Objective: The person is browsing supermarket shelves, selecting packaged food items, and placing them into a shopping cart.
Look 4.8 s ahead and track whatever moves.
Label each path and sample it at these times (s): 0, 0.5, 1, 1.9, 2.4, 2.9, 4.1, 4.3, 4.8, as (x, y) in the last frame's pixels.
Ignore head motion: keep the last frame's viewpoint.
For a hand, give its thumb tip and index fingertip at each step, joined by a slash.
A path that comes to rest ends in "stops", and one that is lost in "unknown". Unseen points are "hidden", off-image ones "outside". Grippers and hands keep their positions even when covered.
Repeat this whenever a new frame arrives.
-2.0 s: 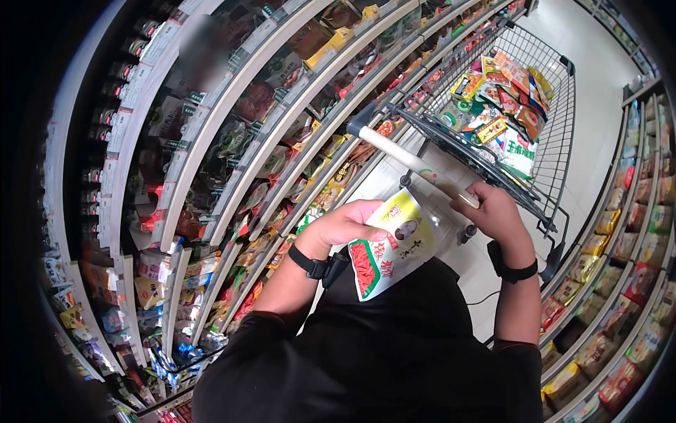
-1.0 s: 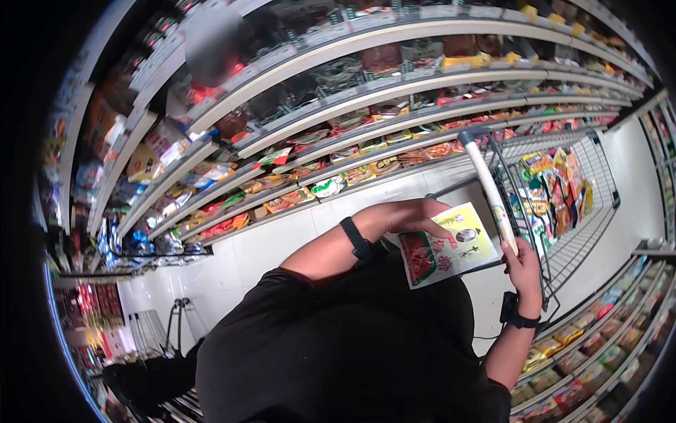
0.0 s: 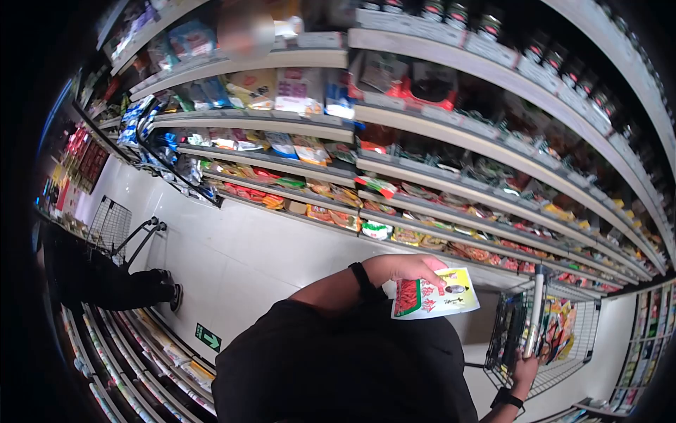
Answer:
white and yellow chili powder packet: (435, 294) (320, 236) (313, 226) (364, 213) (429, 255) (514, 318) (559, 346) (574, 341) (603, 291)
wire shopping cart: (547, 330) (528, 324) (529, 323) (540, 325) (563, 330) (577, 341) (598, 335) (605, 325) (610, 314)
left hand: (441, 287)/(450, 287) (328, 227)/(346, 227) (322, 213)/(337, 223) (357, 198)/(370, 200) (428, 238)/(436, 238) (518, 303)/(524, 303) (567, 335)/(565, 335) (582, 329)/(580, 330) (605, 280)/(605, 282)
right hand: (518, 352)/(526, 355) (508, 352)/(513, 356) (503, 344)/(509, 348) (517, 350)/(521, 354) (535, 346)/(538, 348) (547, 356)/(550, 360) (566, 358)/(567, 358) (573, 354)/(574, 355) (584, 345)/(586, 347)

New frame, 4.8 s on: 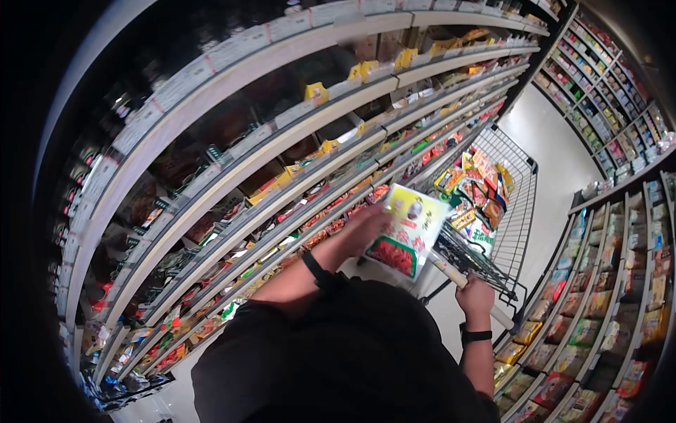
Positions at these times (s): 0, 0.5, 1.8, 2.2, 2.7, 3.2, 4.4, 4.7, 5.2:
white and yellow chili powder packet: (407, 231) (383, 184) (376, 189) (356, 179) (355, 192) (376, 223) (431, 233) (443, 247) (457, 259)
wire shopping cart: (475, 211) (483, 191) (486, 185) (481, 185) (479, 185) (478, 183) (510, 179) (528, 177) (538, 185)
left hand: (392, 217)/(402, 212) (360, 183)/(367, 175) (361, 186)/(362, 177) (337, 173)/(341, 168) (341, 187)/(343, 180) (365, 223)/(369, 220) (421, 234)/(422, 229) (434, 252)/(432, 246) (450, 268)/(447, 265)
right hand: (460, 285)/(466, 284) (470, 271)/(475, 271) (479, 254)/(490, 253) (478, 250)/(489, 249) (478, 248)/(489, 247) (478, 243)/(489, 244) (484, 231)/(494, 233) (495, 230)/(500, 213) (498, 236)/(501, 223)

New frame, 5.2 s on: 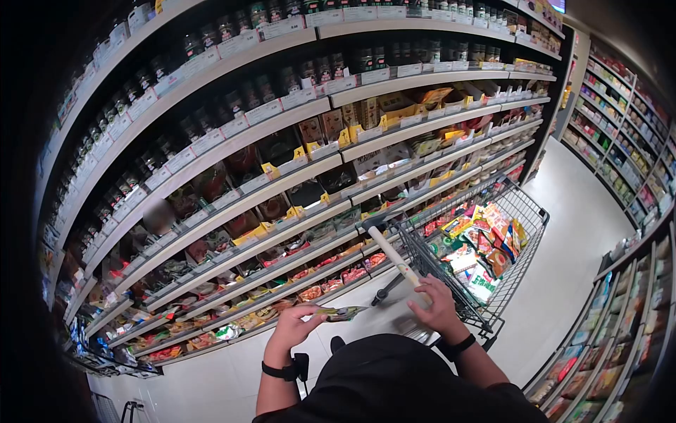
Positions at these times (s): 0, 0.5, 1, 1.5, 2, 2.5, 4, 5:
white and yellow chili powder packet: (338, 313) (347, 314) (337, 310) (339, 313) (342, 317) (351, 317) (357, 300) (389, 221)
wire shopping cart: (473, 252) (478, 255) (476, 256) (479, 258) (482, 260) (483, 259) (480, 257) (453, 221)
left hand: (326, 318)/(326, 315) (334, 315)/(336, 310) (324, 311)/(326, 304) (323, 315)/(325, 305) (326, 319)/(327, 307) (336, 318)/(338, 308) (348, 317)/(346, 313) (379, 220)/(387, 223)
right hand: (412, 305)/(419, 291) (412, 306)/(419, 298) (413, 308)/(419, 300) (415, 309)/(421, 303) (417, 310)/(422, 306) (417, 309)/(422, 304) (425, 298)/(430, 289) (412, 293)/(432, 303)

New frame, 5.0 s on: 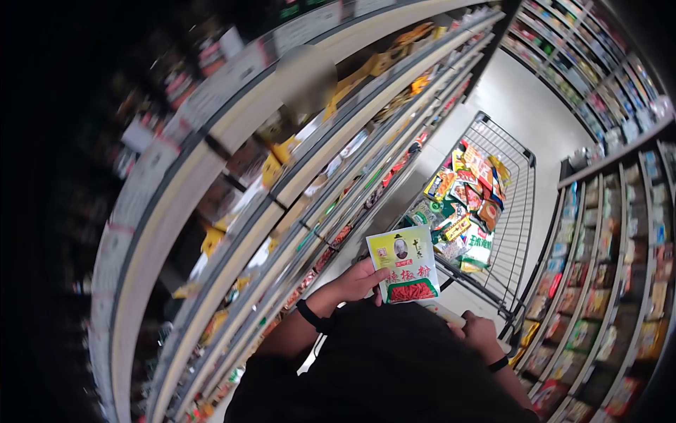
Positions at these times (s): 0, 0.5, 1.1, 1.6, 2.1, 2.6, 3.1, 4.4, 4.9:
white and yellow chili powder packet: (404, 265) (384, 192) (363, 162) (350, 160) (350, 154) (350, 155) (348, 156) (349, 154) (343, 160)
wire shopping cart: (465, 217) (478, 198) (493, 178) (489, 165) (484, 162) stops
left hand: (389, 270)/(400, 266) (370, 204)/(373, 202) (356, 173)/(351, 172) (341, 176)/(337, 175) (345, 166)/(337, 169) (345, 175)/(339, 174) (344, 177)/(338, 171) (339, 164)/(327, 165) (335, 172)/(324, 175)
right hand: (447, 327)/(466, 323) (449, 285)/(471, 291) (470, 230)/(483, 244) (478, 203)/(489, 219) (477, 198)/(487, 212) stops

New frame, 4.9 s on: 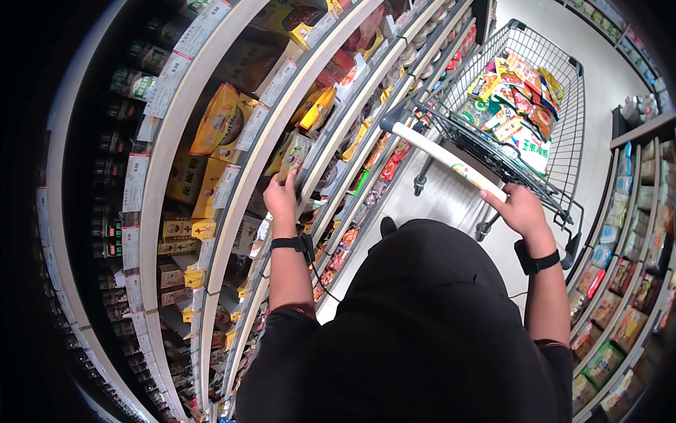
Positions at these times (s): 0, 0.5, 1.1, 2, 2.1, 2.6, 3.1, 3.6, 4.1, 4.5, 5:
wire shopping cart: (509, 119) (512, 120) (514, 121) (516, 121) (514, 119) (524, 103) (522, 97) (536, 102) (532, 93) stops
small yellow and red spice box: (507, 129) (507, 129) (507, 129) (507, 129) (507, 129) (507, 129) (515, 126) (546, 89) (538, 123) (520, 96) (504, 94)
left hand: (293, 170)/(286, 173) (293, 168)/(281, 179) (391, 180)/(379, 169) (451, 137)/(433, 137) (454, 132)/(435, 132) (468, 105)/(455, 112) (477, 100)/(464, 105) (504, 98)/(484, 89) (543, 133)/(537, 119) (530, 108)/(522, 100) (515, 99)/(512, 84)
right hand: (483, 194)/(505, 205) (483, 195)/(506, 209) (480, 195)/(507, 201) (600, 128)/(605, 144) (578, 107)/(584, 121) (509, 124)/(527, 119) (523, 119)/(527, 123) (559, 71)/(556, 73) (554, 114)/(550, 109) (607, 153)/(605, 153) (560, 182)/(564, 190)

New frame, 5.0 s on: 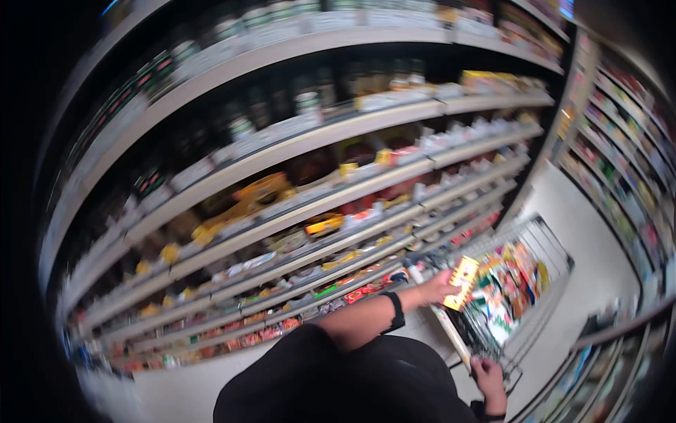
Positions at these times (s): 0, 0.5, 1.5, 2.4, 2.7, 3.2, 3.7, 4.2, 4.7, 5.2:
wire shopping cart: (502, 293) (502, 293) (502, 293) (502, 293) (502, 293) (501, 282) (509, 275) (529, 259) (546, 245) (556, 243)
small yellow and red spice box: (461, 282) (448, 287) (440, 306) (433, 305) (443, 287) (436, 263) (452, 245) (488, 221) (517, 208) (534, 201)
yellow and orange curry box: (478, 266) (478, 266) (478, 266) (498, 256) (522, 282) (495, 332) (515, 312) (546, 281) (571, 261) (581, 254)
left hand: (462, 289)/(467, 276) (459, 289)/(469, 289) (451, 302)/(451, 307) (438, 297)/(443, 302) (444, 279)/(449, 286) (431, 260)/(435, 259) (453, 240)/(456, 239) (498, 217)/(495, 220) (525, 206)/(524, 206) (540, 194)/(539, 196)
right hand: (472, 362)/(475, 370) (519, 367)/(522, 372) (478, 277)/(488, 280) (500, 262)/(505, 258) (532, 294)/(530, 293) (509, 350)/(501, 351) (524, 326)/(520, 329) (545, 291)/(553, 294) (570, 270)/(577, 271) (583, 263)/(587, 265)

